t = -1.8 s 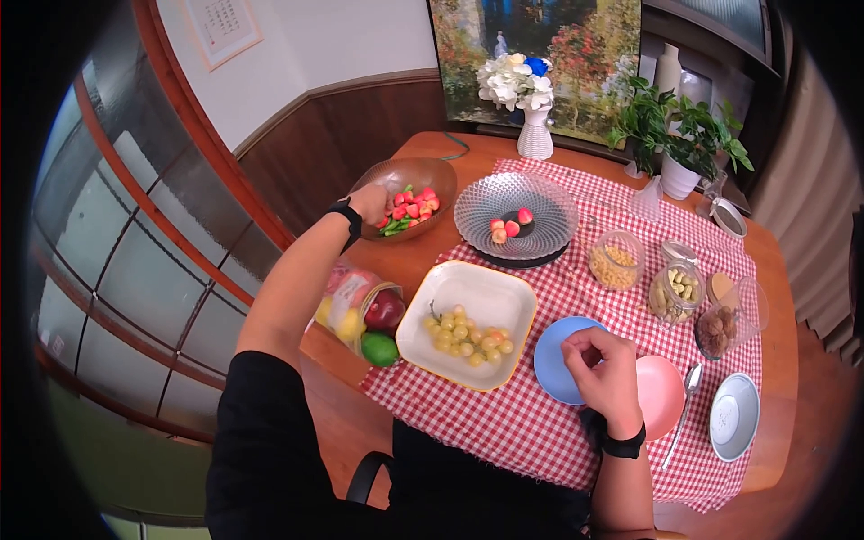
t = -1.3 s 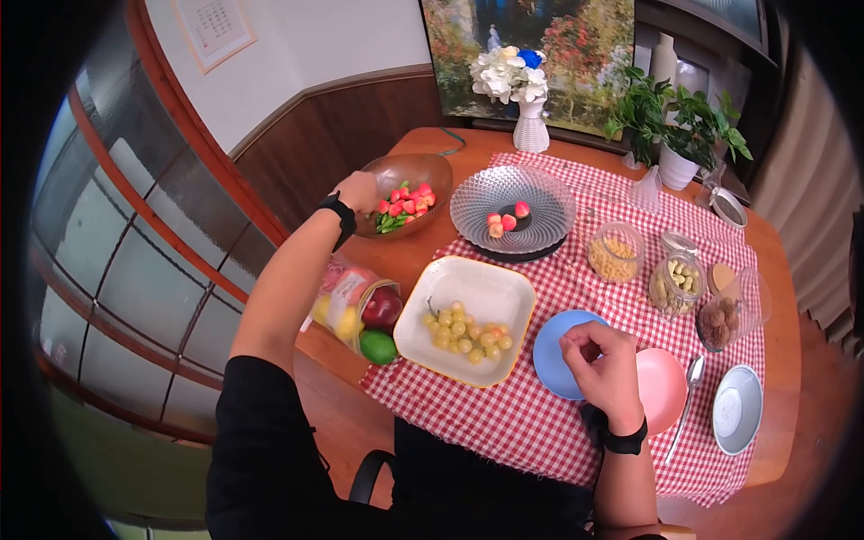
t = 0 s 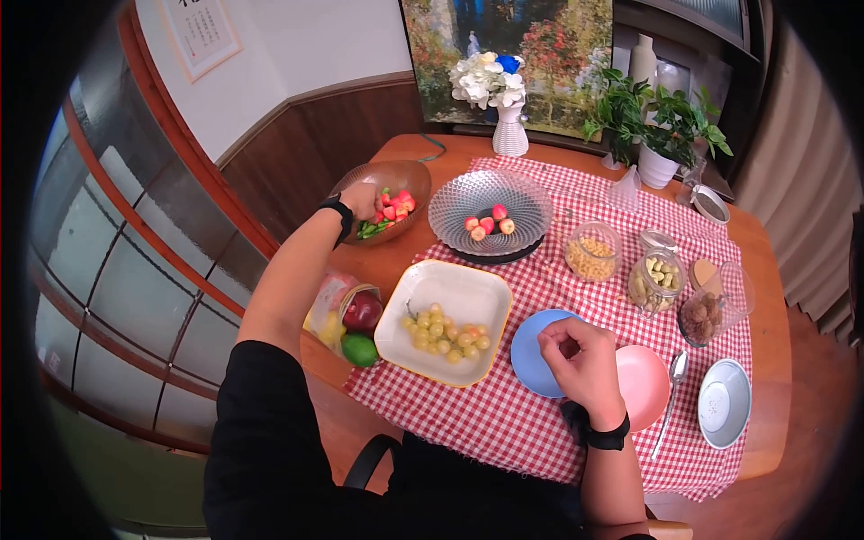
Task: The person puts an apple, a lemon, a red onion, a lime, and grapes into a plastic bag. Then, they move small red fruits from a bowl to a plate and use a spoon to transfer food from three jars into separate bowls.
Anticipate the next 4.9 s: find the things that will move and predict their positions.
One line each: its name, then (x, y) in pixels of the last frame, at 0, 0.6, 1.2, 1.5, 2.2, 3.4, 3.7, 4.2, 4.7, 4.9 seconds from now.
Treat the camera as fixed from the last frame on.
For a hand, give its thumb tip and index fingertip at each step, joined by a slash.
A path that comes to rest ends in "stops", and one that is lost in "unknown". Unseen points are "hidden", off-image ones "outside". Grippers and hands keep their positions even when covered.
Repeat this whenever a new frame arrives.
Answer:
small red-yellow fruit: hidden (424, 177) (500, 225) stops
small red-yellow fruit: hidden hidden hidden hidden hidden hidden hidden (418, 180) (462, 232) (462, 232)
left hand: (370, 218)/(374, 212) (424, 184)/(409, 176) (472, 210)/(465, 201) (380, 191)/(379, 188) (365, 222)/(361, 212) (390, 195)/(392, 195) (383, 214)/(391, 210) (417, 191)/(408, 184) (448, 209)/(443, 200) (402, 182)/(398, 179)

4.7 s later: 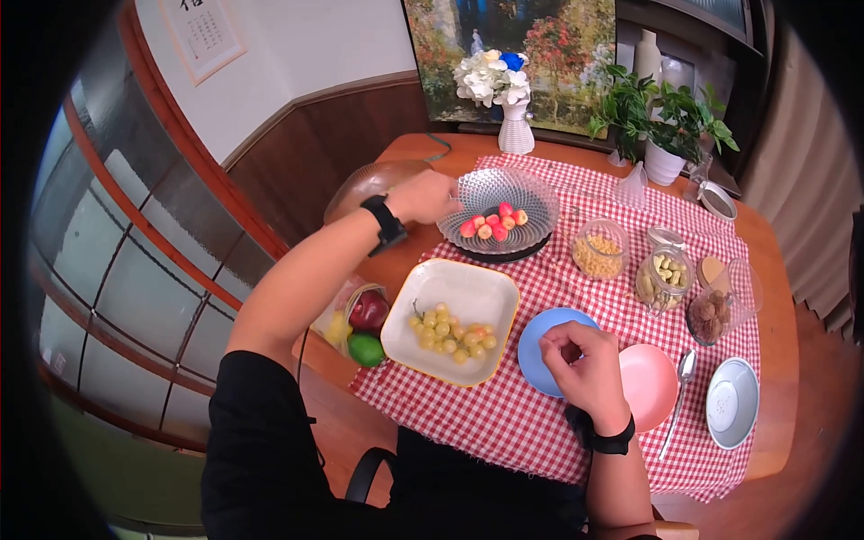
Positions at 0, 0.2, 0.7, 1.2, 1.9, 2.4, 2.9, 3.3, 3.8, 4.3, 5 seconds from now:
small red-yellow fruit: hidden hidden hidden hidden hidden hidden hidden (450, 181) (499, 228) stops
left hand: (454, 208)/(449, 199) (407, 181)/(404, 178) (376, 205)/(386, 198) (369, 228)/(366, 219) (452, 203)/(457, 199) (395, 193)/(398, 192) (398, 208)/(398, 204) (454, 187)/(444, 185) (451, 188)/(436, 186) (382, 228)/(389, 221) (462, 196)/(449, 187)

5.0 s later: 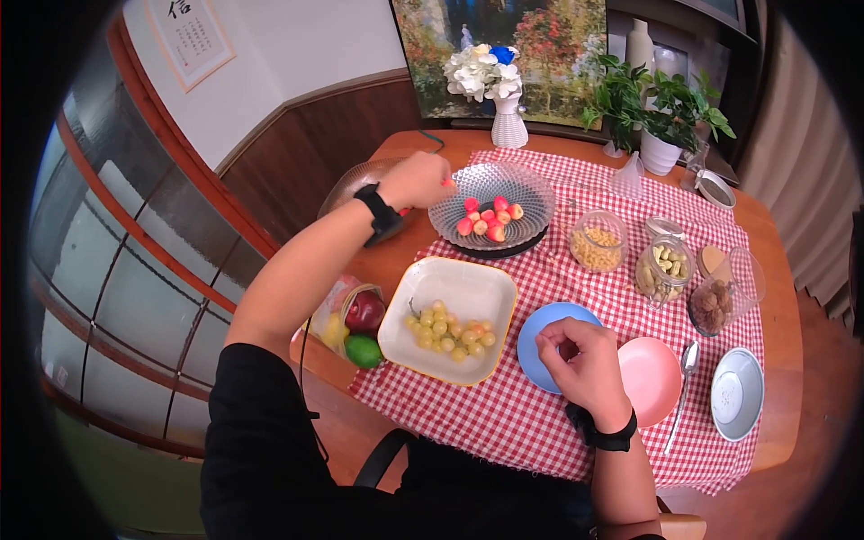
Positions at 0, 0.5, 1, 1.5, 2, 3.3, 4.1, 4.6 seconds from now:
small red-yellow fruit: (448, 184) (474, 233) stops
small red-yellow fruit: hidden hidden (405, 202) (400, 187) (513, 212) (515, 220) stops
left hand: (455, 192)/(442, 184) (446, 194)/(432, 186) (395, 212)/(401, 202) (402, 191)/(398, 189) (515, 215)/(498, 210) (394, 197)/(389, 187) (403, 176)/(400, 173) (401, 214)/(403, 209)

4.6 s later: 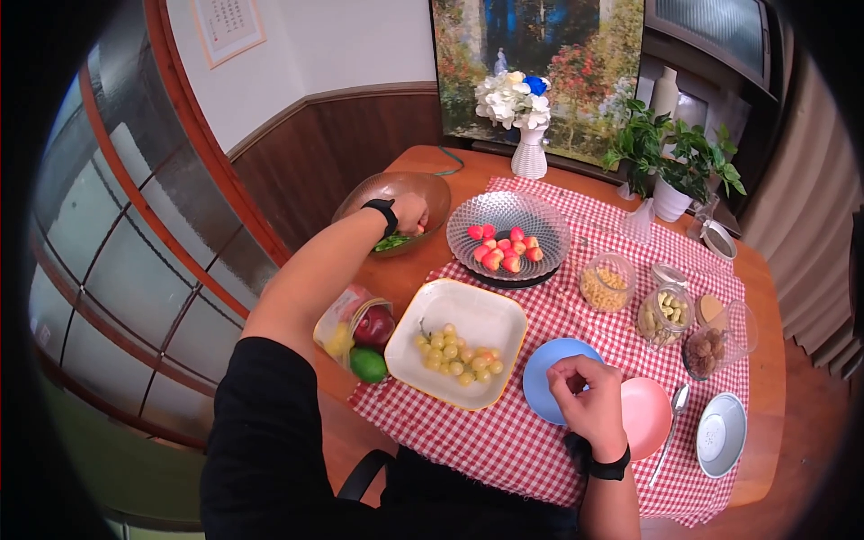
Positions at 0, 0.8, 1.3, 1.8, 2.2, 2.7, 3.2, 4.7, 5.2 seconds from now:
small red-yellow fruit: (421, 223) (499, 217) (505, 224) stops
small red-yellow fruit: hidden hidden hidden hidden hidden hidden (410, 214) (410, 214) (420, 194)
left hand: (415, 230)/(418, 225) (496, 220)/(498, 207) (408, 191)/(412, 186) (387, 229)/(392, 221) (382, 226)/(378, 211) (521, 234)/(505, 230) (426, 192)/(419, 192) (443, 182)/(434, 182) (401, 225)/(407, 215)

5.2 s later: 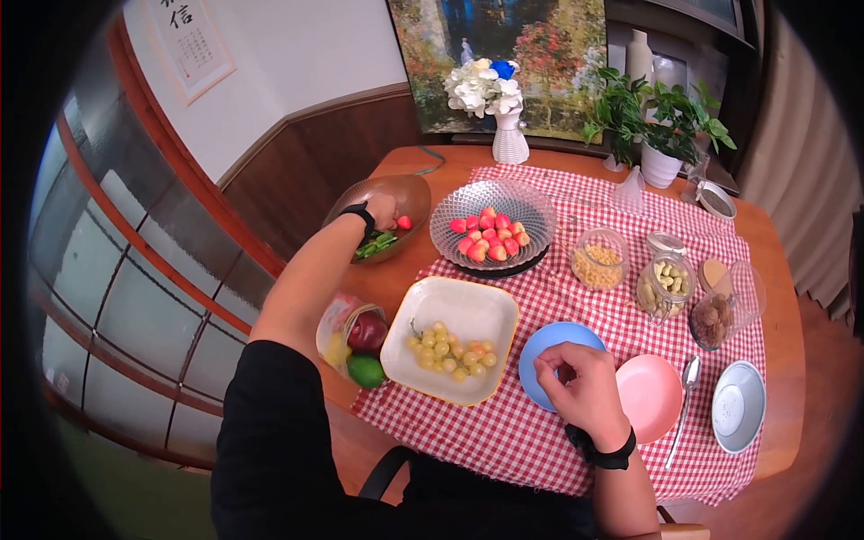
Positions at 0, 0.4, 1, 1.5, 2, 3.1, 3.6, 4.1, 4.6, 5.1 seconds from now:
metal spoon: (687, 394) (687, 394) (687, 394) (687, 394) (687, 394) (687, 394) (687, 394) (693, 400) (696, 308) (625, 249)
small red-yellow fruit: (404, 223) (404, 223) (404, 223) (425, 209) (453, 192) hidden hidden hidden hidden hidden
left hand: (388, 229)/(394, 218) (407, 184)/(397, 185) (407, 189)/(407, 189) (397, 237)/(397, 227) (455, 190)/(440, 193) (483, 406)/(468, 406) (481, 432)/(467, 430) (477, 432)/(467, 430) stops
right hand: (541, 366)/(543, 364) (540, 367)/(542, 366) (538, 369)/(540, 368) (539, 369)/(541, 367) (536, 370)/(539, 368) (609, 384)/(610, 398) (678, 430)/(688, 433) (686, 435)/(693, 439) (716, 336)/(721, 347) (643, 246)/(648, 246)

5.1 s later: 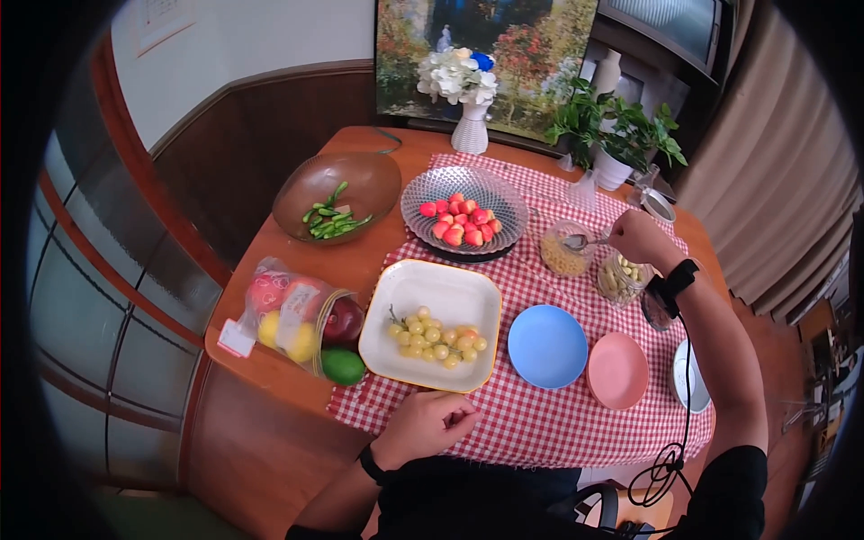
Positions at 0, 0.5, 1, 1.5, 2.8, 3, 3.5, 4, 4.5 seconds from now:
metal spoon: (594, 242) (582, 251) (586, 249) (609, 262) (587, 245) (581, 252) (587, 251) (606, 250) (598, 347)
right hand: (613, 240)/(615, 240) (600, 253)/(601, 262) (609, 259)/(611, 270) (637, 280)/(637, 293) (607, 245)/(610, 246) (598, 252)/(601, 254) (607, 256)/(608, 263) (634, 270)/(631, 278) (624, 358)/(627, 359)

